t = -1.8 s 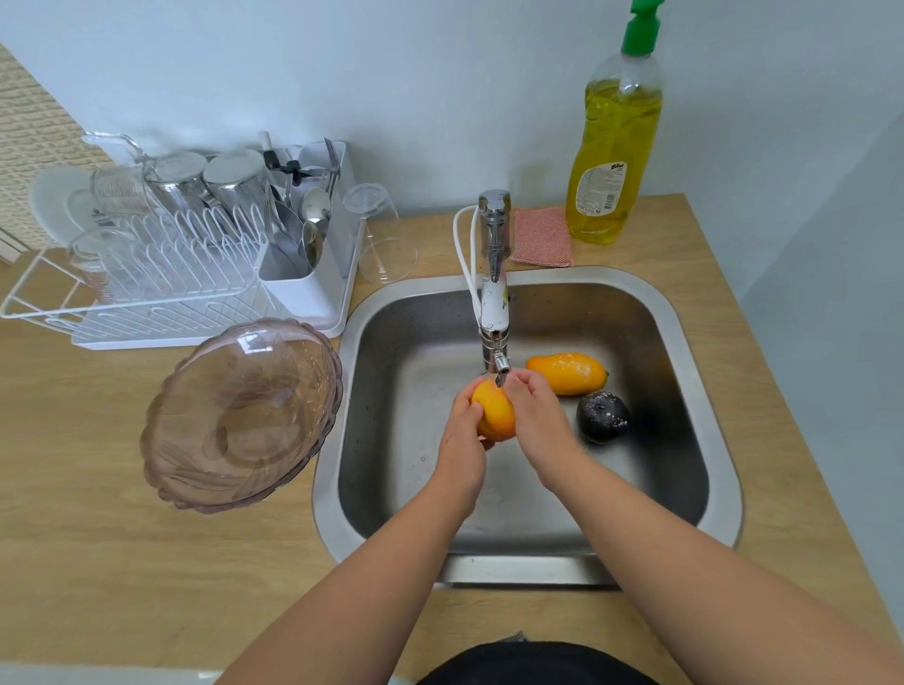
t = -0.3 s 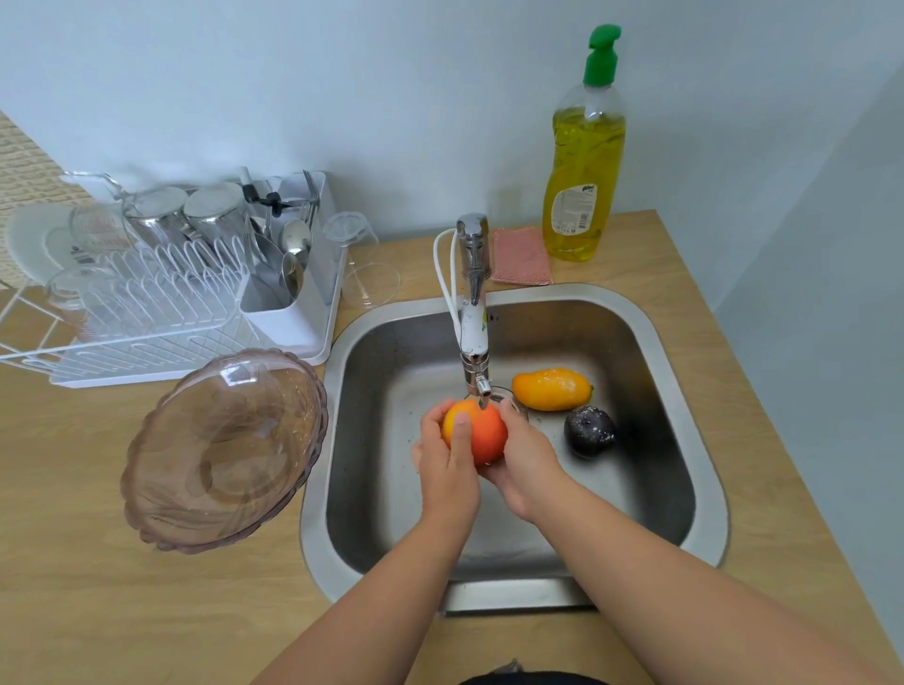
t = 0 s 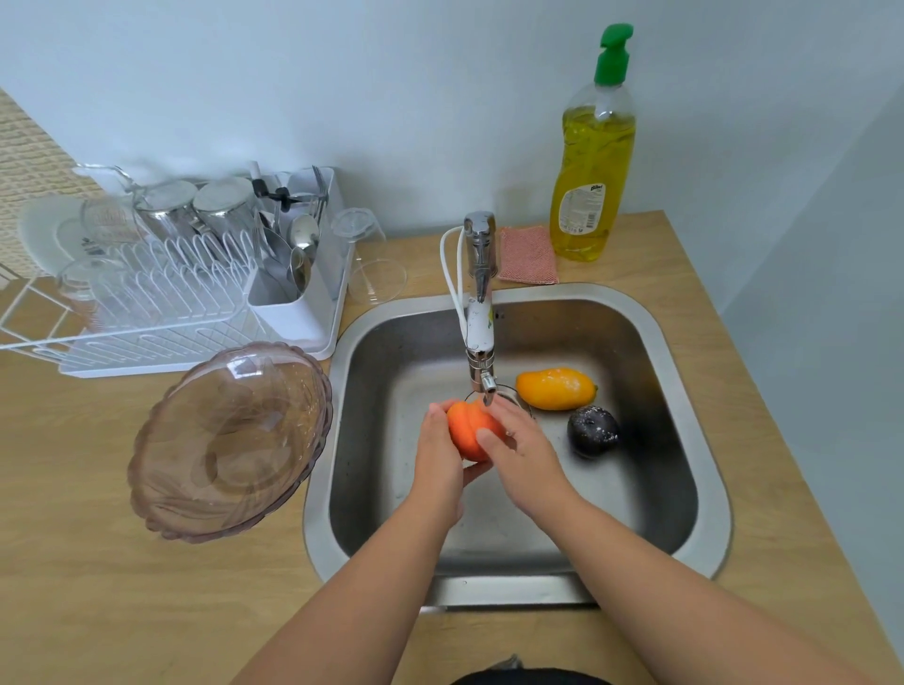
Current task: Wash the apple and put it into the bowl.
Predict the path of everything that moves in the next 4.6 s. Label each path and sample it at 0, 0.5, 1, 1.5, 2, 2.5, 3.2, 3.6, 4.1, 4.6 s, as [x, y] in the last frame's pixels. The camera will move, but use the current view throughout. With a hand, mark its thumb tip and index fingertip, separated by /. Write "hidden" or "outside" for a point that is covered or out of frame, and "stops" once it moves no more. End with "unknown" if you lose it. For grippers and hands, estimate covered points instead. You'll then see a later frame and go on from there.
red and yellow apple: [475, 429] [480, 429] [492, 438] [480, 434] [480, 435] [480, 433] [472, 446] [467, 475] [455, 471] [454, 470]
left hand: [439, 405]/[465, 402] [464, 404]/[469, 389] [488, 423]/[483, 396] [453, 406]/[475, 412] [462, 414]/[470, 396] [458, 408]/[472, 403] [440, 419]/[458, 414] [450, 469]/[452, 447] [435, 454]/[432, 453] [434, 455]/[429, 454]
right hand: [481, 434]/[479, 399] [483, 408]/[482, 409] [492, 406]/[486, 417] [470, 425]/[465, 397] [488, 398]/[472, 407] [484, 408]/[468, 398] [496, 420]/[482, 430] [498, 453]/[484, 459] [469, 483]/[469, 442] [467, 494]/[469, 444]

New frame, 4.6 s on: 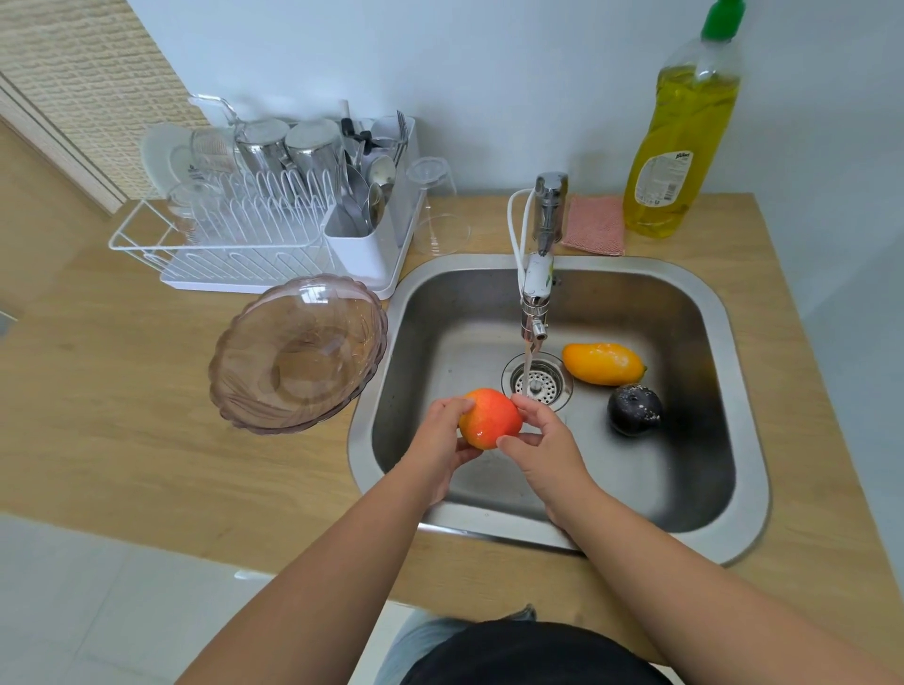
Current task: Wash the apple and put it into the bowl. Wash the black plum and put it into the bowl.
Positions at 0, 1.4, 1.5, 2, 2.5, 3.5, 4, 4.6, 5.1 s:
red and yellow apple: [490, 418] [327, 328] [329, 335] stops
black plum: [634, 410] [634, 410] [634, 410] [634, 410] [634, 410] [634, 405] [568, 380] [516, 375] [533, 378]
left hand: [474, 400]/[469, 400] [307, 335]/[301, 312] [308, 341]/[305, 316] [313, 340]/[305, 312] [444, 336]/[456, 316] [589, 397]/[591, 405] [541, 362]/[564, 376] [497, 353]/[525, 366] [508, 355]/[531, 357]
right hand: [500, 440]/[509, 395] [326, 340]/[342, 306] [326, 345]/[342, 311] [328, 346]/[347, 306] [467, 393]/[457, 378] [608, 418]/[652, 392] [553, 395]/[588, 357] [505, 390]/[521, 351] [546, 356]/[535, 343]

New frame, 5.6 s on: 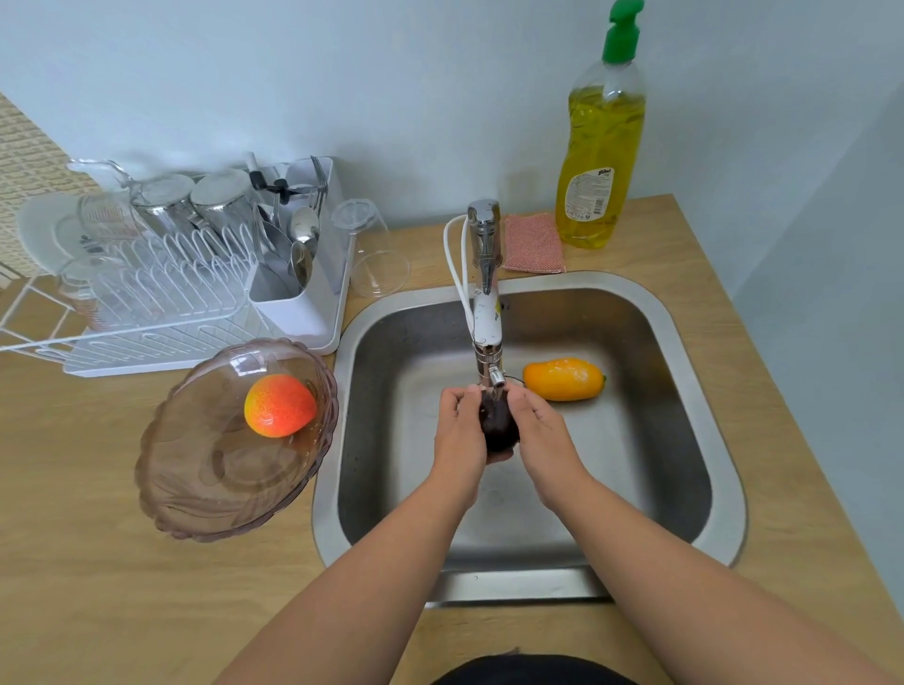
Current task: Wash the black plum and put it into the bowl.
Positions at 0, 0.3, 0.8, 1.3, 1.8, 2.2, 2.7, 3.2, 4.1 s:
left hand: [474, 392]/[486, 401] [450, 387]/[480, 390] [520, 403]/[519, 379] [485, 385]/[508, 378] [501, 382]/[496, 396] [496, 411]/[503, 387] [500, 391]/[494, 394] [493, 391]/[490, 384] [488, 387]/[486, 391]
right hand: [507, 394]/[490, 385] [492, 401]/[489, 383] [528, 390]/[507, 384] [527, 389]/[518, 377] [521, 400]/[515, 385] [528, 392]/[520, 378] [515, 390]/[495, 385] [513, 387]/[495, 382] [511, 394]/[492, 390]

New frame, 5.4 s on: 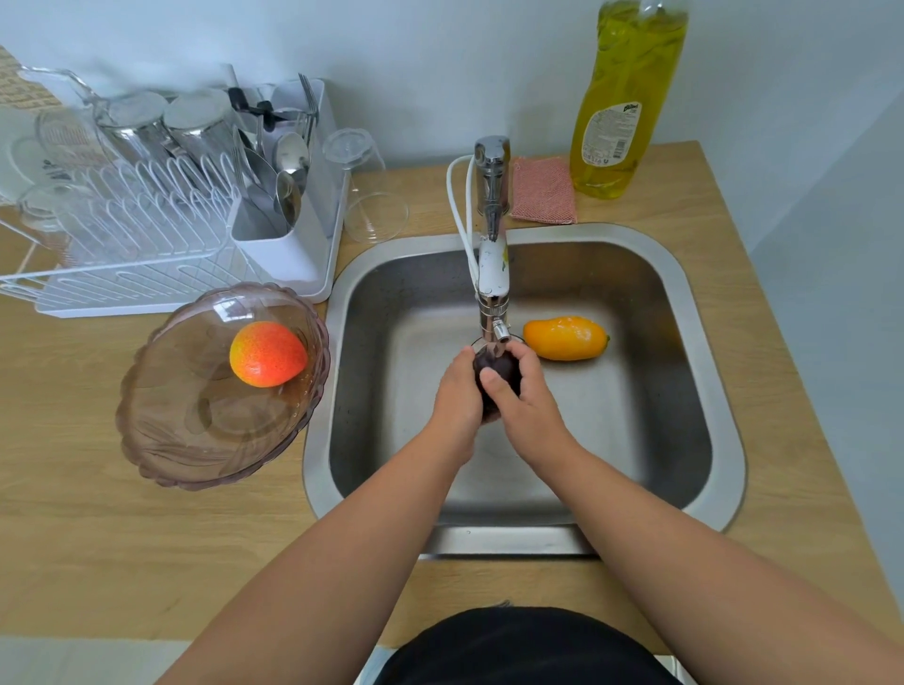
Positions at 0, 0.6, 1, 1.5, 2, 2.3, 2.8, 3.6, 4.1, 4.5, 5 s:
black plum: [496, 377] [490, 377] [494, 381] [491, 380] [493, 378] [498, 380] [487, 377] [471, 376] [467, 368] [459, 367] [479, 379]
left hand: [469, 348]/[499, 360] [473, 345]/[480, 357] [472, 350]/[473, 367] [467, 339]/[471, 358] [470, 344]/[479, 350] [470, 349]/[500, 359] [473, 350]/[482, 338] [460, 358]/[462, 349] [440, 348]/[451, 346] [424, 348]/[448, 346] [446, 351]/[470, 359]
right hand: [483, 373]/[489, 345] [483, 357]/[476, 344] [504, 348]/[487, 350] [489, 367]/[474, 345] [499, 355]/[478, 345] [493, 367]/[486, 346] [489, 346]/[472, 348] [479, 341]/[465, 345] [461, 357]/[454, 348] [467, 361]/[455, 339] [489, 348]/[470, 344]

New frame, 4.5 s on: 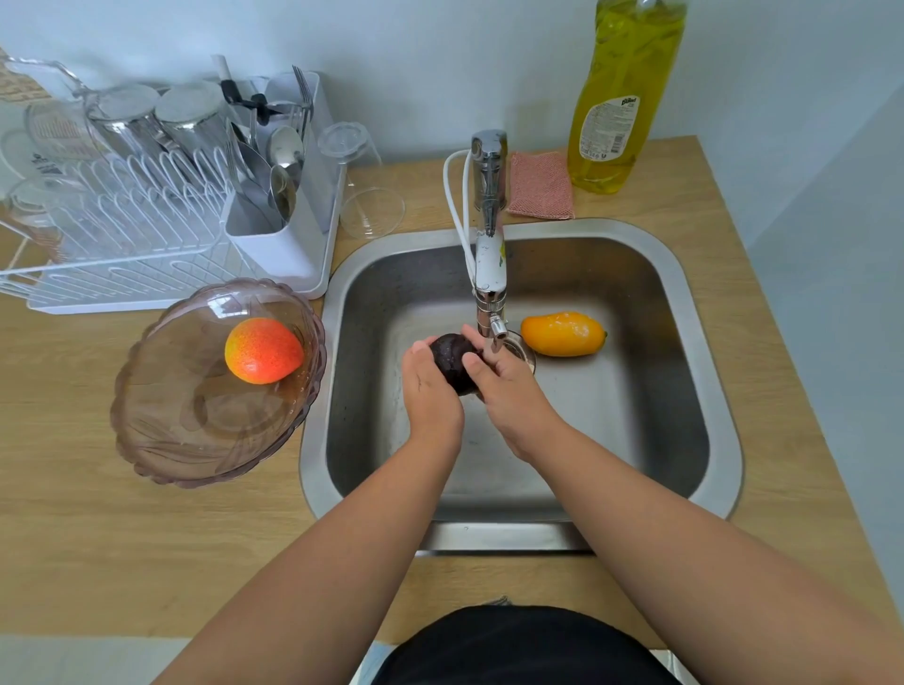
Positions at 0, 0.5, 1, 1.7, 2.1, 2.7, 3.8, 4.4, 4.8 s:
black plum: [456, 363] [475, 375] [463, 374] [480, 373] [473, 383] [487, 406] [473, 408] [468, 407] [462, 408]
left hand: [421, 344]/[445, 343] [443, 348]/[467, 356] [437, 356]/[464, 360] [488, 345]/[489, 337] [462, 332]/[456, 359] [473, 373]/[464, 361] [491, 443]/[464, 386] [493, 443]/[461, 383] [484, 446]/[450, 384]
right hand: [464, 357]/[452, 335] [486, 344]/[467, 341] [478, 365]/[460, 355] [498, 341]/[468, 349] [475, 391]/[480, 351] [506, 380]/[487, 376] [497, 408]/[477, 380] [470, 432]/[481, 380] [475, 407]/[471, 390]

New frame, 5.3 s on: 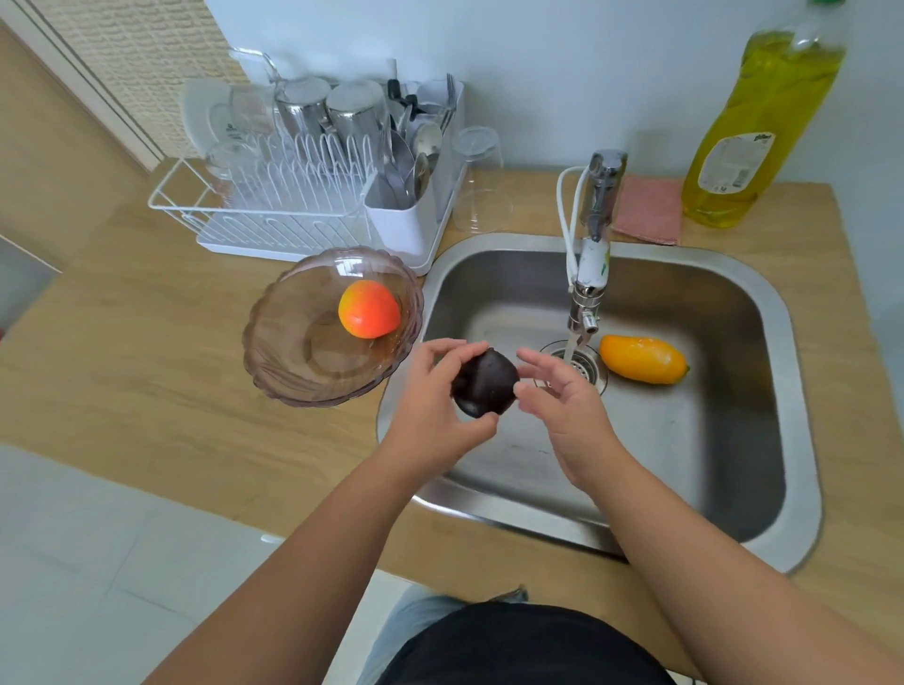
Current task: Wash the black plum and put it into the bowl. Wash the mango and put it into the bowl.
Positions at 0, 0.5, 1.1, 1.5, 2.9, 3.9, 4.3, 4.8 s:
black plum: [484, 383] [355, 342] [359, 350] [350, 350] stops
yellow mango: [643, 359] [643, 359] [643, 359] [643, 359] [641, 357] [570, 376] [569, 386] [564, 384]
left hand: [497, 417]/[486, 347] [363, 373]/[335, 305] [359, 381]/[347, 324] [363, 368]/[341, 311] [607, 336]/[602, 338] [549, 331]/[574, 352] [554, 337]/[567, 360] [546, 333]/[572, 354]
right hand: [513, 386]/[514, 353] [366, 353]/[367, 318] [365, 357]/[368, 326] [379, 341]/[371, 318] [671, 364]/[685, 367] [569, 371]/[592, 335] [593, 345]/[592, 341] [592, 340]/[588, 338]

